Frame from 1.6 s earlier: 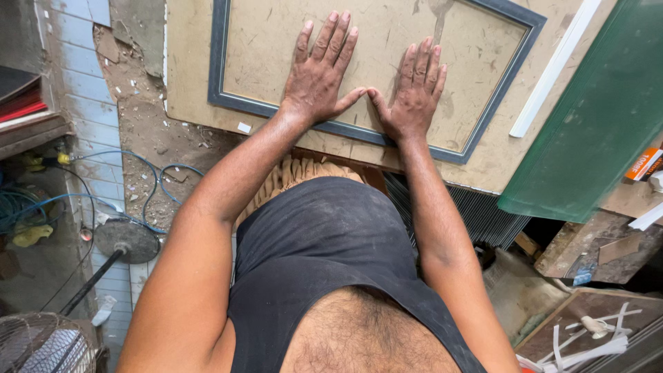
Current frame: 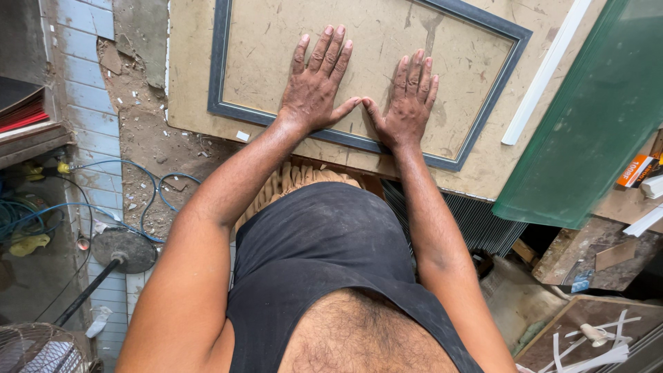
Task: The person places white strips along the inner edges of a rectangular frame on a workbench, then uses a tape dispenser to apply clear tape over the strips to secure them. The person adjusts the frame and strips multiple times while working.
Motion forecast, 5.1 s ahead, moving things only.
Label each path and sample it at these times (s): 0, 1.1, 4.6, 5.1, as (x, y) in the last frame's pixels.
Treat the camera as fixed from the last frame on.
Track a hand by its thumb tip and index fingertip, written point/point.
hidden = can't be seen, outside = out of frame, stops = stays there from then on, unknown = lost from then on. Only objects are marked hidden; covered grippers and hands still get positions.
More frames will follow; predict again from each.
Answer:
right hand: (363, 98)/(406, 59) (365, 98)/(407, 58) (458, 213)/(444, 167) (467, 225)/(450, 174)

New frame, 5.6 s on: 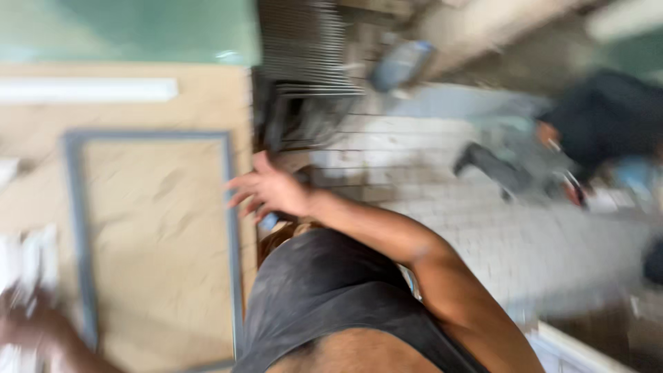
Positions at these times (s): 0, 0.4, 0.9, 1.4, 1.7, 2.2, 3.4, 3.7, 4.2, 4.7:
long white strip: (83, 90) (83, 90) (83, 90) (83, 90) (78, 85) (32, 75) (194, 264) (232, 248) (239, 240) (233, 236)
long white strip: hidden hidden hidden hidden hidden hidden (92, 96) (92, 96) (92, 96) (93, 111)
right hand: (261, 153)/(225, 189) (245, 124)/(244, 135) (163, 97)/(164, 84) (147, 97)/(149, 84) (148, 93)/(155, 83) (162, 105)/(165, 91) (196, 153)/(188, 159) (204, 153)/(195, 145) (172, 108)/(170, 91) (168, 88)/(164, 81)

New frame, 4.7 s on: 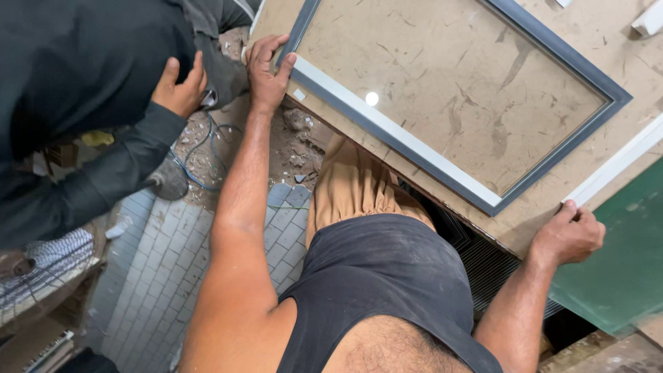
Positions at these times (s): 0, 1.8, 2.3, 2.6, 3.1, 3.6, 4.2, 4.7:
grey rectangular frame with glass: (451, 83) hidden hidden (429, 57) (429, 36) (430, 54) (431, 65) (427, 58)
long white strip: (394, 133) (381, 119) stops
long white strip: (620, 161) (508, 36) (470, 11) stops
right hand: (569, 212)/(576, 211) (582, 123)/(594, 99) (591, 115)/(622, 94) (571, 10)/outside (649, 12)/outside (620, 106)/(645, 103) (572, 190)/(589, 193) (570, 186)/(576, 187)

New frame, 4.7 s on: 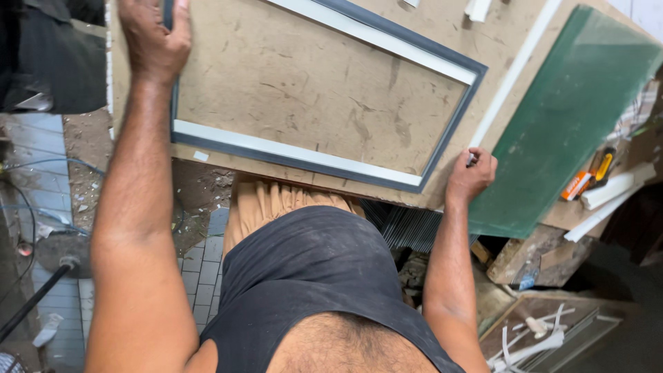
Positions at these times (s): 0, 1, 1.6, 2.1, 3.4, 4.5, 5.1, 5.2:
grey rectangular frame with glass: (316, 88) (303, 82) (304, 79) (300, 82) (310, 94) stops
bundle of short white strips: (479, 9) outside outside (525, 56) (465, 113) stops
short white strip: hidden hidden hidden hidden (484, 114) (440, 128) stops
left hand: (179, 3)/outside (166, 68)/(146, 39) (169, 70)/(149, 40) (168, 70)/(148, 40) (377, 127)/(383, 113) (413, 148)/(430, 127) stops
right hand: (468, 153)/(472, 153) outside (474, 14)/outside (481, 116)/(481, 111) (474, 160)/(475, 160) (415, 180)/(421, 176) (446, 174)/(457, 175) (447, 176)/(456, 175)

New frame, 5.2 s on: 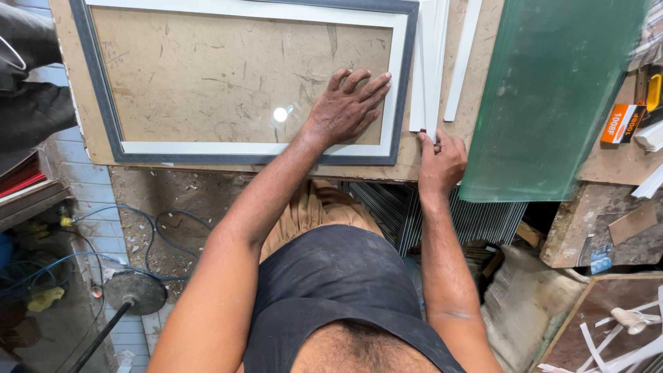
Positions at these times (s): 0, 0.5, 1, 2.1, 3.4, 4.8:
short white strip: (431, 70) (422, 76) (215, 81) hidden (97, 48) (75, 75)
left hand: (375, 111)/(385, 84) (378, 110)/(384, 75) (227, 104)/(215, 74) unknown
right hand: (423, 135)/(436, 133) (409, 141)/(401, 141) (261, 137)/(267, 131) outside (181, 90)/(189, 92) (93, 94)/(107, 91)

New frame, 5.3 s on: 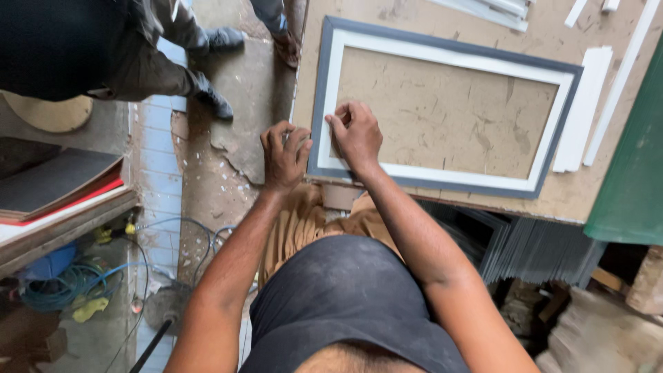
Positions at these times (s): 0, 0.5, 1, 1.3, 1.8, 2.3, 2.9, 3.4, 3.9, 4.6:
grey rectangular frame with glass: (440, 112) (440, 112) (440, 112) (440, 112) (440, 112) (440, 112) (424, 120) (442, 119) (434, 120) (449, 118)
left hand: (309, 143)/(306, 131) (310, 143)/(307, 130) (313, 139)/(307, 127) (314, 147)/(309, 134) (313, 144)/(307, 133) (315, 147)/(309, 135) (316, 161)/(308, 148) unknown
right hand: (329, 117)/(340, 117) (329, 116)/(340, 116) (327, 110)/(340, 115) (329, 117)/(341, 120) (332, 117)/(342, 113) (431, 142)/(434, 136) (540, 184)/(544, 185) (532, 189)/(540, 190) (538, 190)/(546, 191) (533, 189)/(544, 185)

